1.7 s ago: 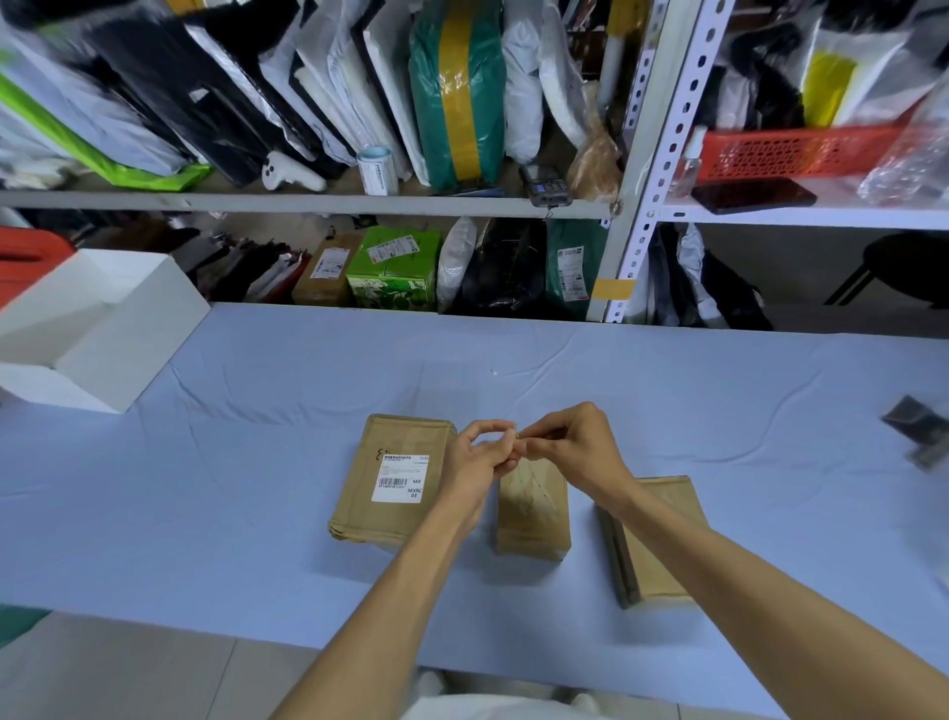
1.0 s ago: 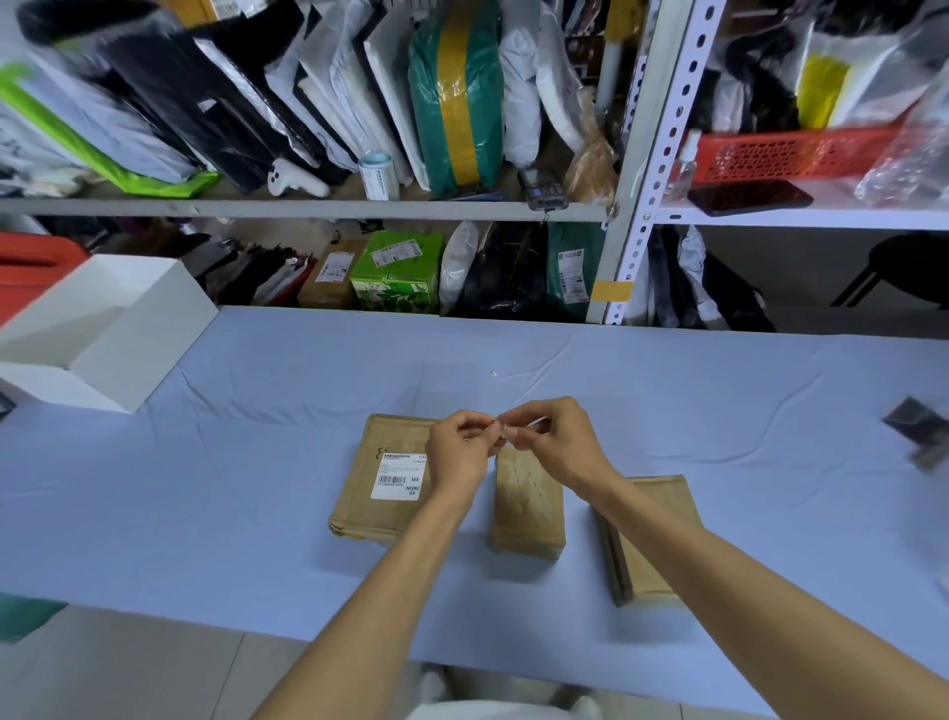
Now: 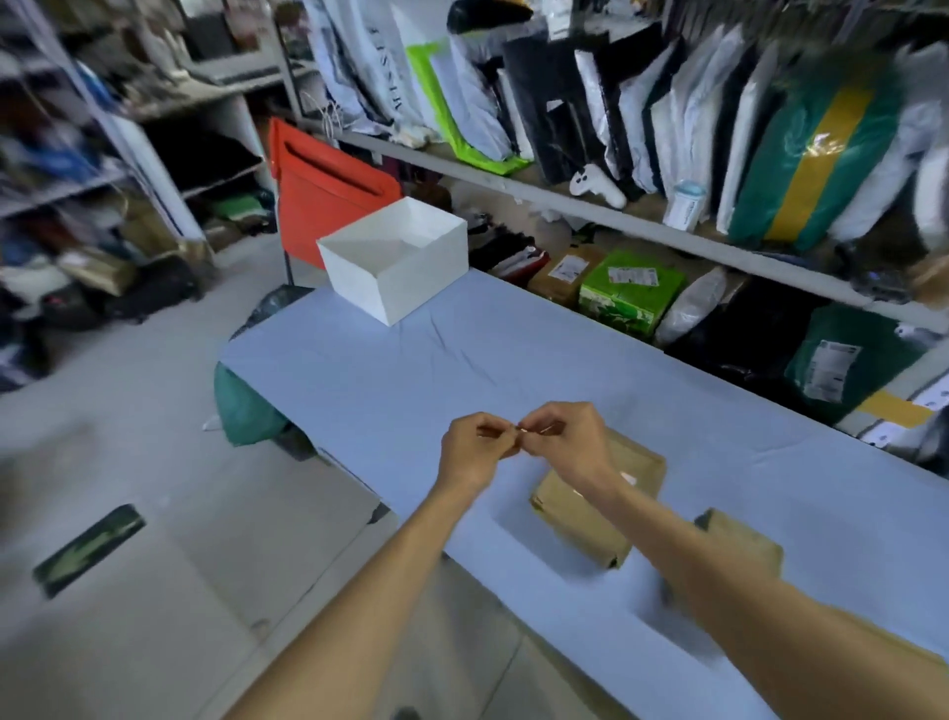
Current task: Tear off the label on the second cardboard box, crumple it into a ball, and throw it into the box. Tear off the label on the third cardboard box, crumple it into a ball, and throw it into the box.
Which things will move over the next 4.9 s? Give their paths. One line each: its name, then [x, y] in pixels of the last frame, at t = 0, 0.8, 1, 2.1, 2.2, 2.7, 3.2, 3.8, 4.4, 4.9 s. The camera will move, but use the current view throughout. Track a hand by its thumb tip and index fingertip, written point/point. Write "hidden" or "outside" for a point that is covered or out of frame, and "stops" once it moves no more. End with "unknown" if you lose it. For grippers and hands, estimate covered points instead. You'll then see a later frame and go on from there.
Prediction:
small crumpled label scrap: [519, 432] [396, 289] [387, 268] hidden hidden [369, 242] hidden hidden hidden hidden
cardboard box with white barcode label: [601, 502] [601, 502] [601, 502] [601, 502] [601, 502] [601, 502] [601, 502] [601, 502] [596, 479] [597, 479]
left hand: [512, 433]/[513, 434] [393, 293]/[394, 294] [385, 273]/[389, 275] [363, 232]/[363, 225] [369, 234]/[368, 228] [472, 296]/[474, 287] [567, 396]/[569, 386] [568, 427]/[565, 420] [569, 485]/[581, 440] [556, 485]/[565, 432]
right hand: [522, 441]/[522, 434] [395, 293]/[399, 289] [389, 275]/[387, 269] [384, 221]/[390, 213] [389, 220]/[396, 208] [497, 295]/[512, 272] [629, 433]/[648, 403] [635, 476]/[662, 468] [582, 534]/[660, 469] [574, 539]/[649, 471]

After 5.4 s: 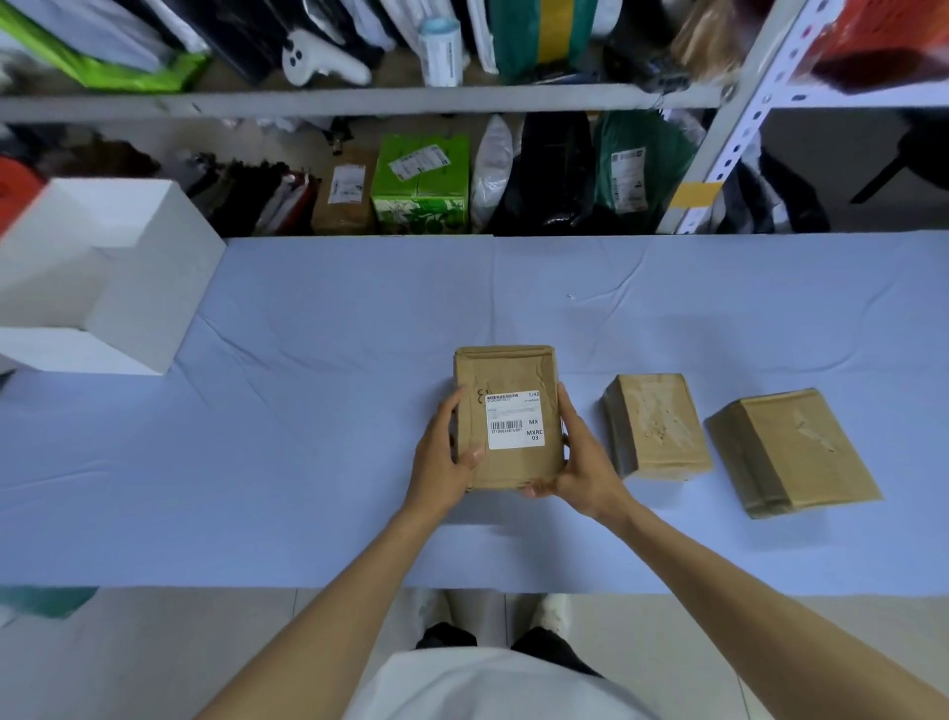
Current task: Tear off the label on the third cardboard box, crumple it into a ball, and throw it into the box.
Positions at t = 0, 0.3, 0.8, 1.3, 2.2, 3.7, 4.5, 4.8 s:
left hand: [479, 453]/[470, 385] [471, 453]/[485, 396] [468, 450]/[485, 392] [467, 448]/[483, 388] [470, 449]/[488, 394] [470, 438]/[489, 392] [470, 436]/[492, 400] [468, 437]/[490, 391]

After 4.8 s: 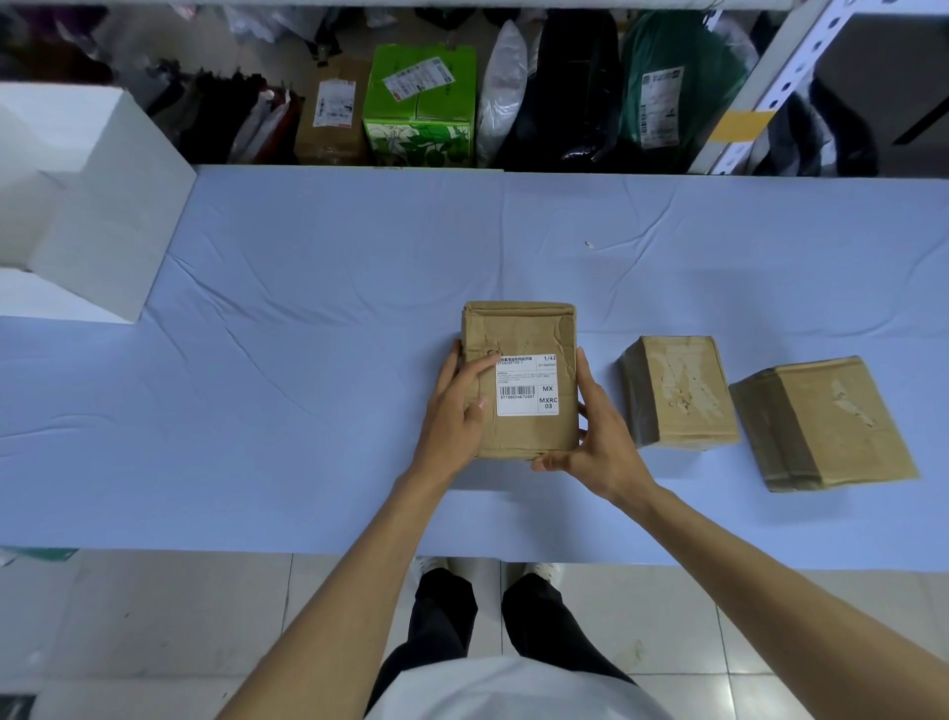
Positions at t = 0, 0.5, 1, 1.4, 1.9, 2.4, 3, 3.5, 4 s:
left hand: [475, 402]/[500, 352] [477, 402]/[499, 359] [471, 407]/[499, 353] [475, 403]/[499, 352] [474, 401]/[500, 353] [477, 402]/[502, 354] [476, 405]/[493, 368] [480, 405]/[498, 356] [474, 410]/[506, 382]

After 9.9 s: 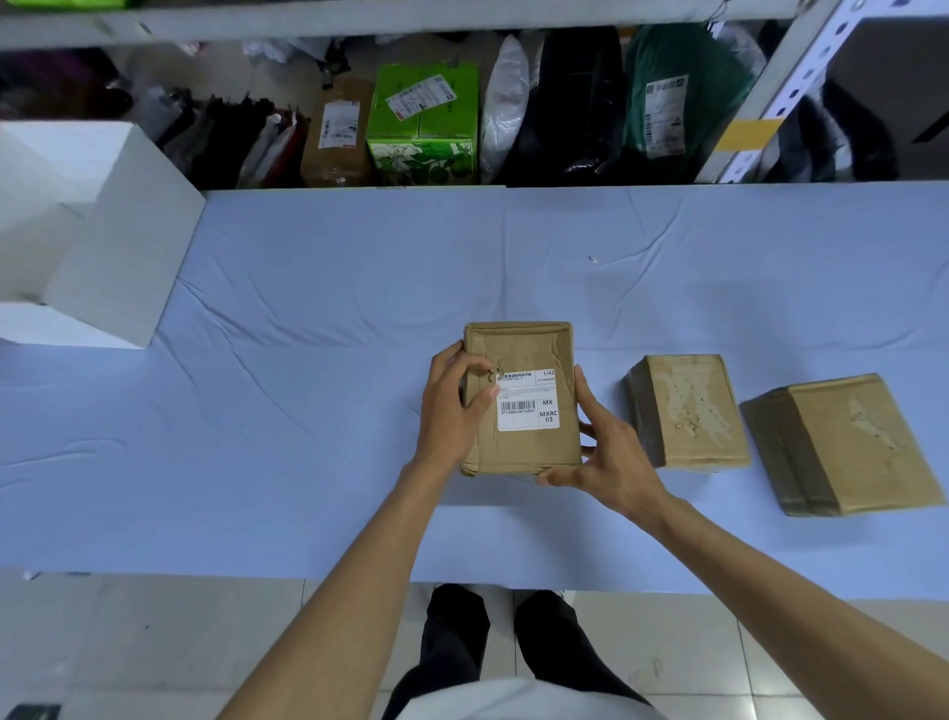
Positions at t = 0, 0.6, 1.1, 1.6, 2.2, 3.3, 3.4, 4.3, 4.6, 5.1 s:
left hand: [496, 387]/[494, 371] [489, 386]/[496, 374] [490, 386]/[497, 374] [491, 389]/[497, 383] [493, 432]/[467, 351] [490, 431]/[483, 379] [495, 426]/[487, 374] [500, 421]/[471, 370] [502, 432]/[480, 370] [501, 422]/[464, 379]
right hand: [541, 479]/[575, 365] [540, 479]/[577, 364] [541, 477]/[575, 361] [543, 477]/[573, 361] [541, 475]/[576, 365] [527, 463]/[564, 363] [526, 464]/[564, 363] [526, 465]/[556, 360] [526, 465]/[552, 359] [527, 463]/[549, 363]

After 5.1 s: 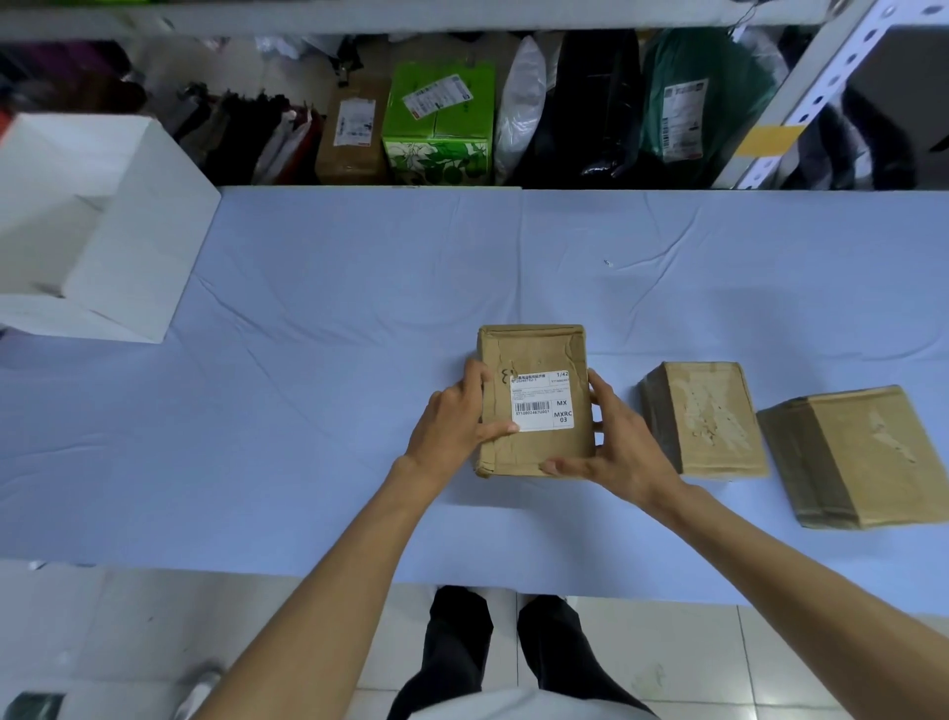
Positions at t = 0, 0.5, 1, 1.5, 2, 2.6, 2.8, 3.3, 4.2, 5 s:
left hand: [517, 425]/[480, 381] [518, 432]/[482, 373] [505, 401]/[481, 379] [510, 428]/[496, 416] [522, 426]/[512, 412] [526, 427]/[517, 417] [525, 424]/[516, 417] [519, 416]/[514, 416] [524, 428]/[522, 415] [509, 436]/[509, 422]
right hand: [543, 468]/[567, 368] [542, 469]/[570, 368] [542, 469]/[571, 368] [544, 469]/[571, 369] [544, 469]/[570, 368] [543, 469]/[565, 371] [541, 469]/[568, 369] [543, 469]/[574, 366] [542, 472]/[581, 360] [536, 489]/[580, 365]

